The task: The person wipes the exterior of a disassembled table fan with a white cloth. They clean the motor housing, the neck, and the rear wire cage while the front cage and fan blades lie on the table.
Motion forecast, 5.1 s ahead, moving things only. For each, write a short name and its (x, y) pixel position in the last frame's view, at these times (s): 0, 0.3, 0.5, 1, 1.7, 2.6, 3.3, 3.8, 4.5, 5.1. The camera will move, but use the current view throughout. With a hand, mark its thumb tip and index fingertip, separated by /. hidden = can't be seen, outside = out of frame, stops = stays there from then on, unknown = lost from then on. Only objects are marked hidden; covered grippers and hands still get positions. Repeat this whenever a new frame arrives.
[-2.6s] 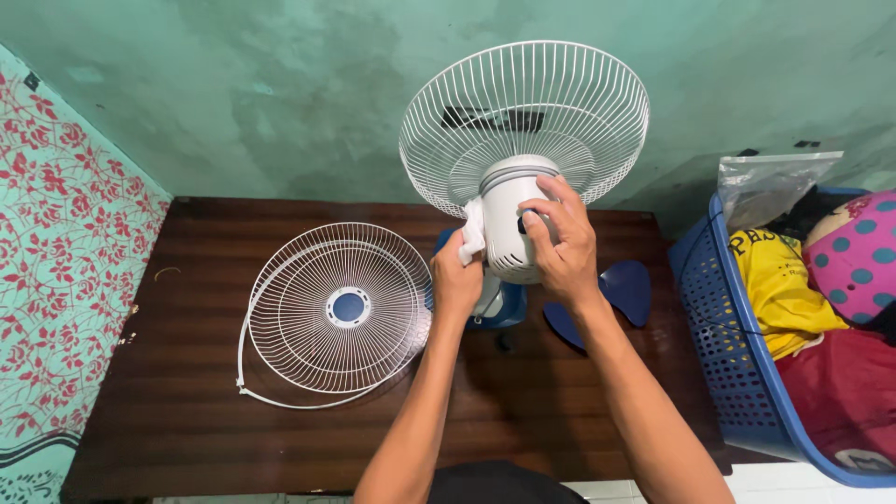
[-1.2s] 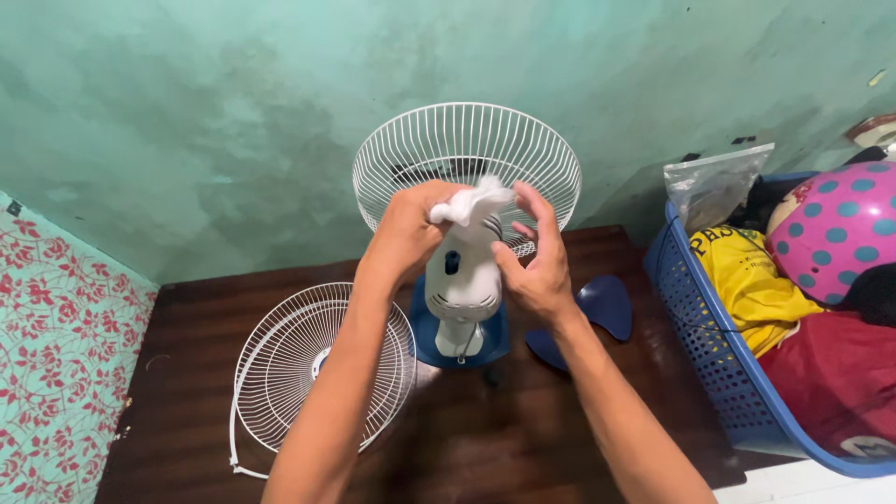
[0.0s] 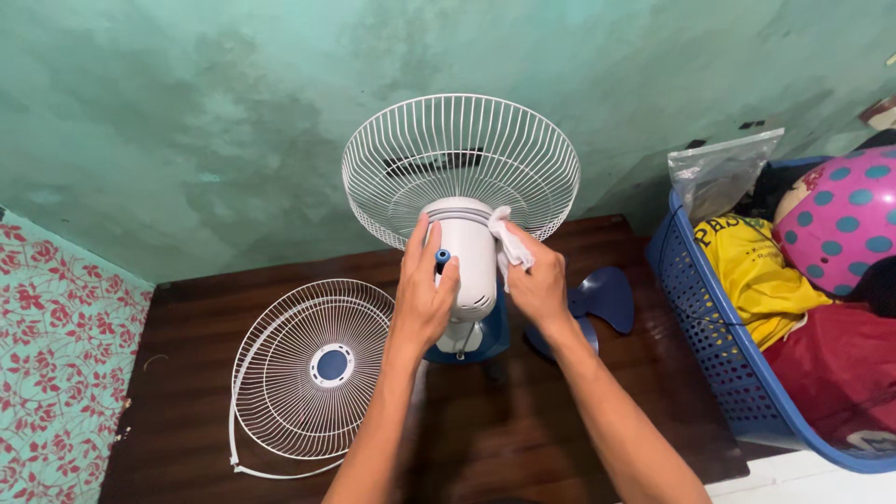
white cloth: (510, 244) (496, 229) (516, 255) (510, 232) (510, 252) (504, 320) (500, 315) (514, 269) (477, 228) (499, 222)
left hand: (454, 260)/(436, 224) (453, 263)/(435, 226) (447, 265)/(428, 230) (395, 231)/(405, 241) (460, 248)/(432, 208) (456, 251)/(438, 216) (456, 252)/(437, 221) (458, 255)/(436, 221) (454, 254)/(424, 221) (439, 257)/(412, 226)
right hand: (516, 258)/(505, 223) (505, 242)/(495, 210) (525, 263)/(511, 237) (522, 259)/(510, 214) (512, 267)/(505, 231) (503, 326)/(500, 304) (500, 314)/(489, 296) (518, 282)/(505, 250) (499, 253)/(479, 214) (521, 241)/(494, 205)

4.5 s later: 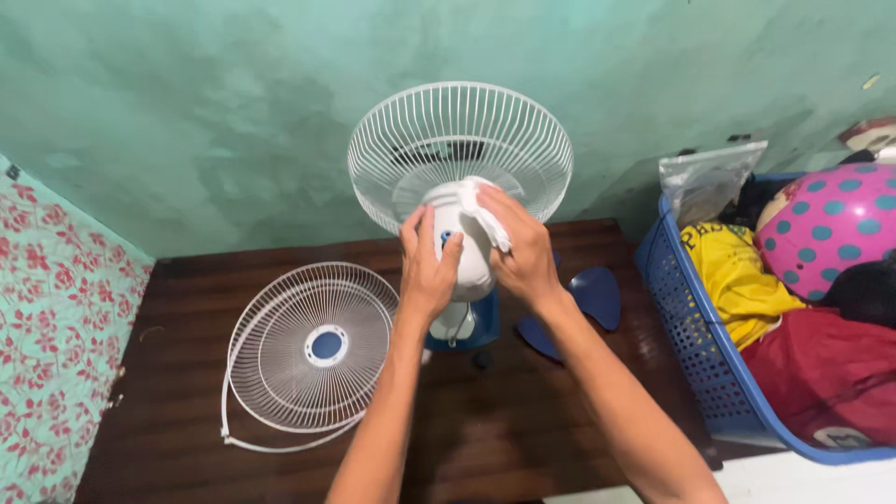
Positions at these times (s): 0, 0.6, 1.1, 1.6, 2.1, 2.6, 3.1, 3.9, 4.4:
white cloth: (480, 213) (501, 210) (489, 203) (482, 194) (456, 196) (421, 188) (380, 191) (427, 216) (442, 198)
left hand: (457, 238)/(430, 207) (443, 239)/(418, 211) (378, 249)/(390, 262) (385, 255)/(383, 256) (380, 241)/(392, 248) (356, 210)/(378, 220) (386, 212)/(368, 201) (417, 242)/(429, 210) (434, 234)/(460, 199)
right hand: (500, 238)/(483, 199) (520, 229)/(497, 194) (500, 214)/(478, 183) (503, 211)/(475, 175) (460, 214)/(453, 183) (432, 184)/(425, 153) (478, 196)/(477, 178) (476, 235)/(484, 193) (473, 239)/(499, 187)

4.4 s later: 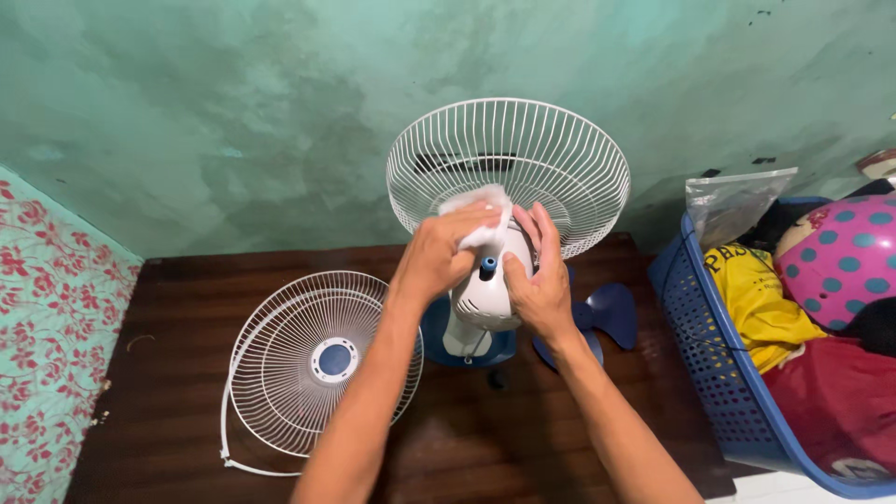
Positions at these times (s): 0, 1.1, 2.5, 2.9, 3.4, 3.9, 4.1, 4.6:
white cloth: (479, 214) (469, 226) (535, 244) (539, 250) (498, 231) (548, 268) (543, 263) (541, 263)
left hand: (467, 251)/(499, 217) (458, 232)/(481, 216) (509, 283)/(481, 232) (506, 283)/(482, 232) (499, 283)/(468, 232) (496, 279)/(469, 225) stops
right hand: (508, 259)/(539, 205) (508, 258)/(541, 206) (537, 242)/(527, 230) (543, 262)/(537, 238) (498, 247)/(502, 214) (549, 274)/(549, 257) (544, 276)/(543, 249) (545, 277)/(544, 244)

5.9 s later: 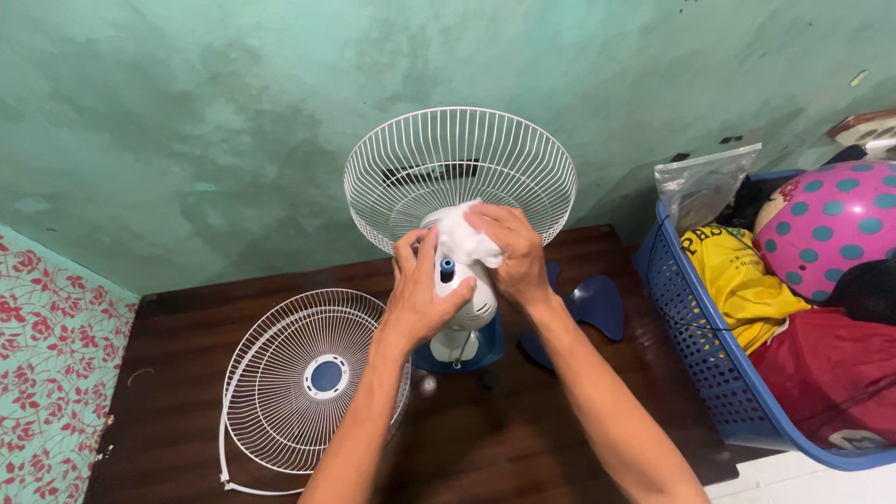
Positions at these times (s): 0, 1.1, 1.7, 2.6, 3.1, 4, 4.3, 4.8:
white cloth: (465, 234) (479, 260) (513, 236) (426, 222) (407, 219) (420, 263) (422, 298) (427, 334)
left hand: (473, 286)/(433, 227) (463, 286)/(426, 230) (401, 259)/(395, 262) (379, 265)/(362, 235) (415, 252)/(407, 222) (426, 281)/(431, 270) (424, 316)/(434, 302) (398, 337)/(413, 310)
right hand: (469, 242)/(468, 212) (484, 276)/(484, 242) (517, 231)/(503, 219) (443, 222)/(420, 211) (491, 240)/(478, 216) (495, 238)/(478, 216) (495, 239)/(479, 218) (490, 282)/(500, 241)

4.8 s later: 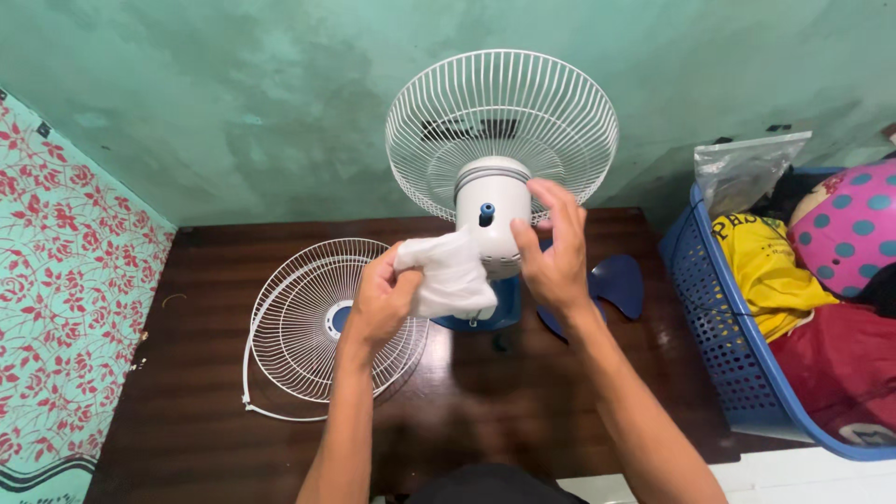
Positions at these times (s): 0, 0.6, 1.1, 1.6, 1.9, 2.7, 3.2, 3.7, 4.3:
white cloth: (448, 273) (544, 208) (530, 236) (520, 216) (515, 201) (533, 215) (524, 259) (521, 289) (441, 293)
left hand: (420, 273)/(437, 249) (491, 214)/(449, 170) (486, 213)/(469, 180) (481, 215)/(464, 180) (482, 213)/(464, 179) (488, 218)/(471, 184) (489, 217)/(462, 190) (497, 235)/(464, 200) (418, 278)/(414, 291)
right hand: (516, 226)/(530, 187) (557, 225)/(550, 193) (521, 235)/(520, 213) (529, 224)/(514, 204) (528, 209)/(516, 179) (531, 230)/(532, 197) (524, 267)/(522, 238) (519, 279)/(507, 266) (498, 281)/(496, 265)

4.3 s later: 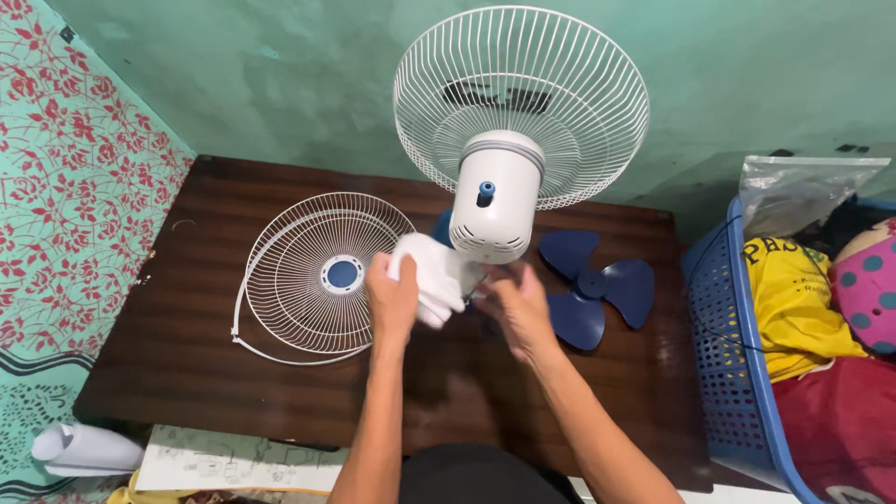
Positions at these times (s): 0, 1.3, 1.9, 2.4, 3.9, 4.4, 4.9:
white cloth: (431, 276) (443, 180) (441, 186) (598, 215) (572, 207) (583, 197) (551, 104)
left hand: (410, 257)/(405, 270) (449, 184)/(447, 175) (414, 169)/(421, 166) (529, 188)/(511, 151) (501, 176)/(479, 146) (494, 176)/(473, 147) (499, 181)/(466, 147)
right hand: (492, 274)/(495, 257) (502, 242)/(523, 212) (522, 237)/(545, 206) (619, 207)/(615, 192) (560, 210)/(567, 201) (598, 185)/(608, 180) (568, 88)/(574, 63)

